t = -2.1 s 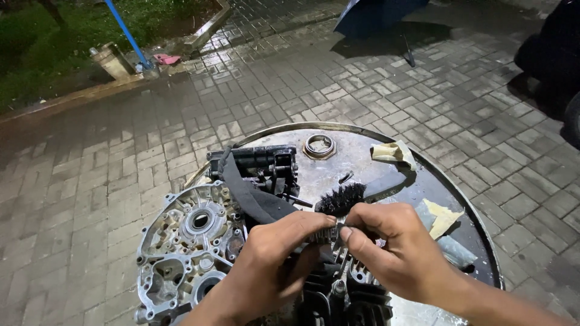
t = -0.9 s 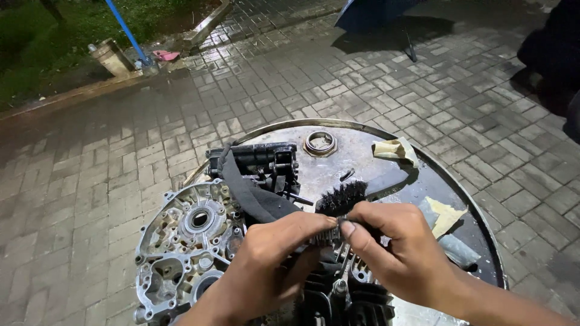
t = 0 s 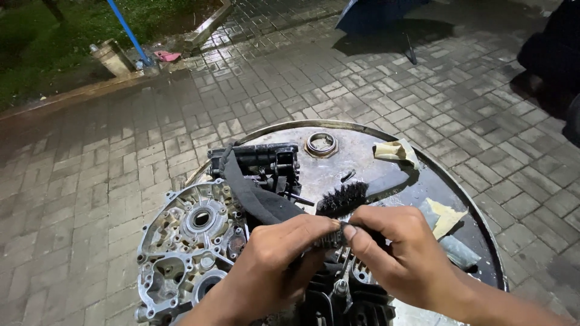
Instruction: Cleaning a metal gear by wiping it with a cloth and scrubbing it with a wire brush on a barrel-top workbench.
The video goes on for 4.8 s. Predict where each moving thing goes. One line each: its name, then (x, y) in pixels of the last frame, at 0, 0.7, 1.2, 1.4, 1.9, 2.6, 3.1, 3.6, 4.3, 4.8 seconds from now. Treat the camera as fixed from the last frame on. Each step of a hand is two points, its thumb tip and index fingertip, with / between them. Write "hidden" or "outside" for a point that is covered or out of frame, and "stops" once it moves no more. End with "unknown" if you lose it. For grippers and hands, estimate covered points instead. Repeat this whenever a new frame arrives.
small dark gray scrap of abrasive cloth: (345, 227) (345, 232) (344, 231) (336, 247) (344, 234) (350, 242) (349, 246) (348, 246) (345, 240) (341, 256)
left hand: (323, 247)/(335, 226) (322, 249)/(336, 228) (323, 248)/(334, 226) (318, 246)/(327, 216) (325, 249)/(333, 223) (333, 257)/(336, 233) (327, 255)/(331, 231) (329, 256)/(333, 234) (331, 253)/(333, 233) (317, 248)/(320, 227)
right hand: (347, 229)/(360, 249) (348, 233)/(369, 254) (346, 233)/(362, 253) (334, 259)/(346, 278) (351, 234)/(361, 255) (353, 241)/(367, 259) (353, 248)/(371, 265) (353, 247)/(368, 266) (351, 240)/(373, 261) (340, 259)/(349, 275)

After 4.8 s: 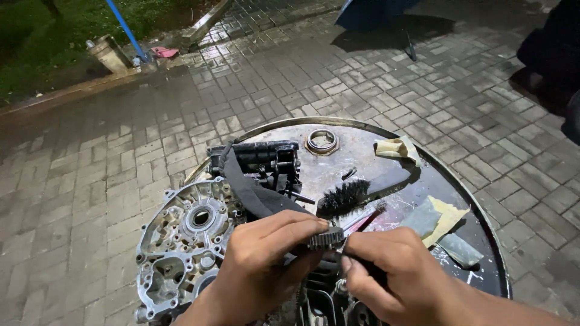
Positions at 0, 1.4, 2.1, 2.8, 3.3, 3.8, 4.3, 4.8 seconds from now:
small toothed metal gear: (324, 238) (334, 257) (322, 235) (333, 257) (333, 256) (333, 257) (330, 251) (329, 250)
small dark gray scrap of abrasive cloth: (343, 256) (349, 254) (333, 281) (351, 267) (352, 264) (349, 259) (346, 255) (348, 248)
left hand: (319, 248)/(322, 227) (334, 268)/(341, 242) (322, 245)/(325, 227) (339, 266)/(341, 244) (338, 269)/(342, 244) (337, 264)/(344, 244) (331, 260)/(335, 237) (332, 257)/(337, 234)
right hand: (342, 259)/(351, 275) (353, 259)/(377, 274) (339, 290)/(342, 297) (359, 265)/(376, 281) (362, 261)/(380, 280) (355, 259)/(373, 277) (351, 256)/(368, 274) (355, 248)/(370, 269)

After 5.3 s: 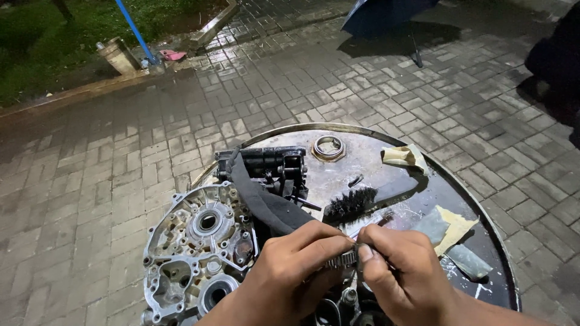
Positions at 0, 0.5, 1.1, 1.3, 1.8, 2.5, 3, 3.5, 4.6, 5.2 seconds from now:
small toothed metal gear: (341, 259) (339, 254) (342, 253) (343, 253) (330, 241) (333, 255) (344, 272) (340, 273) (341, 273) (336, 273)
small dark gray scrap of abrasive cloth: (359, 249) (358, 241) (358, 241) (359, 234) (347, 255) (363, 265) (366, 270) (362, 269) (365, 270) (359, 268)
left hand: (341, 264)/(350, 245) (342, 262)/(349, 239) (346, 262)/(351, 237) (348, 262)/(352, 240) (327, 257)/(339, 231) (339, 268)/(348, 233) (353, 284)/(356, 258) (351, 279)/(355, 255) (351, 280)/(356, 258) (343, 276)/(350, 253)
right hand: (363, 248)/(375, 268) (361, 240)/(376, 262) (362, 241)/(379, 265) (360, 234)/(375, 261) (351, 261)/(357, 277) (374, 261)/(372, 273) (370, 264)/(381, 279) (368, 264)/(381, 278) (369, 261)/(380, 280) (362, 260)/(379, 278)

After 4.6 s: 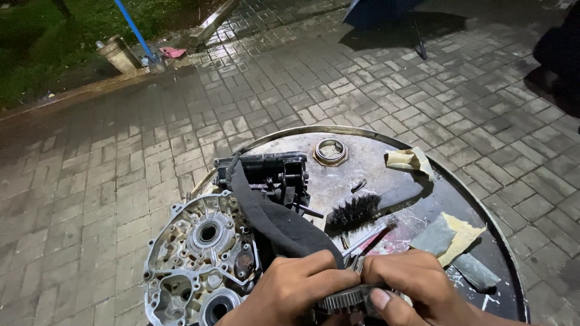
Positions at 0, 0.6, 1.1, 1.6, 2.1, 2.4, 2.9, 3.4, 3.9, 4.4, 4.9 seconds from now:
small toothed metal gear: (344, 298) (339, 295) (338, 292) (339, 290) (340, 293) (337, 293) (333, 282) (339, 290) (342, 290) (340, 283) (338, 284)
small dark gray scrap of abrasive cloth: (370, 295) (363, 290) (363, 285) (364, 282) (363, 285) (364, 282) (360, 275) (364, 290) (362, 292) (356, 276) (355, 273)
left hand: (355, 306)/(360, 280) (346, 298)/(353, 273) (346, 300)/(351, 270) (349, 305)/(352, 272) (356, 302)/(352, 276) (358, 297)/(344, 278) (346, 292)/(346, 269) (348, 299)/(358, 266) (343, 302)/(360, 267) (341, 300)/(352, 269) (341, 297)/(346, 274)
right hand: (374, 288)/(385, 304) (366, 283)/(384, 300) (369, 279)/(385, 295) (371, 275)/(391, 292) (368, 279)/(388, 293) (370, 275)/(391, 290) (365, 273)/(373, 284) (368, 283)/(381, 299) (364, 286)/(384, 301) (359, 277)/(383, 294) (356, 276)/(375, 291)

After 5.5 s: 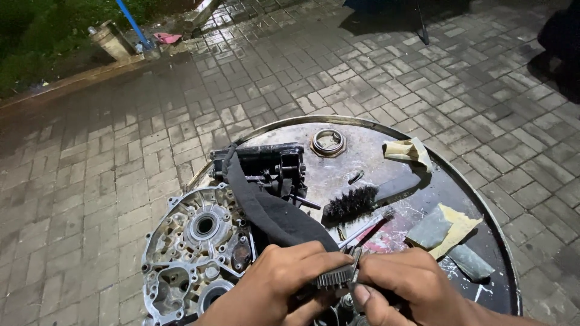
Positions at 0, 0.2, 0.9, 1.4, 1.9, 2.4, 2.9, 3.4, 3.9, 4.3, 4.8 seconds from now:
small toothed metal gear: (333, 277) (334, 278) (334, 276) (321, 266) (320, 268) (327, 276) (332, 279) (333, 279) (332, 279) (335, 287) (332, 287)
small dark gray scrap of abrasive cloth: (355, 292) (354, 290) (350, 278) (338, 285) (342, 301) (355, 288) (351, 281) (351, 274) (354, 302) (354, 294) (347, 283)
left hand: (338, 289)/(352, 262) (339, 290)/(351, 263) (328, 287)/(338, 260) (325, 276)/(337, 251) (327, 284)/(335, 246) (331, 290)/(344, 252) (332, 294)/(346, 257) (325, 294)/(338, 259) (335, 293)/(347, 263) (338, 298)/(348, 275) (334, 298)/(338, 274)
right hand: (357, 288)/(368, 300) (358, 287)/(363, 298) (351, 279)/(367, 296) (348, 291)/(341, 292) (344, 303)/(344, 293) (363, 283)/(373, 286) (356, 277)/(369, 288) (356, 271)/(372, 283) (358, 291)/(377, 304) (358, 286)/(376, 299) (348, 281)/(365, 291)

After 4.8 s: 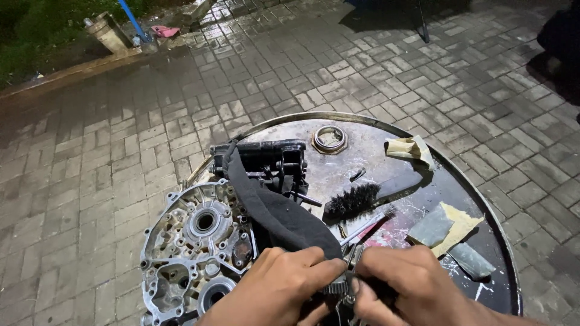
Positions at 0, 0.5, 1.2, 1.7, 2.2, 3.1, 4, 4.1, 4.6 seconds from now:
small dark gray scrap of abrasive cloth: (351, 283) (359, 295) (352, 292) (349, 300) (356, 289) (350, 305) (352, 309) (353, 310) (367, 300)
left hand: (337, 297)/(341, 272) (335, 302)/(348, 272) (339, 301)/(331, 276) (329, 294)/(330, 268) (331, 300)/(336, 269) (325, 296)/(331, 269) (339, 297)/(349, 267) (339, 297)/(349, 266) (341, 293)/(349, 274)
right hand: (352, 280)/(369, 290) (352, 293)/(371, 305) (356, 294)/(369, 306) (354, 302)/(347, 310) (358, 284)/(378, 298) (354, 302)/(353, 318) (348, 305)/(368, 311) (345, 305)/(366, 316) (368, 292)/(393, 302)

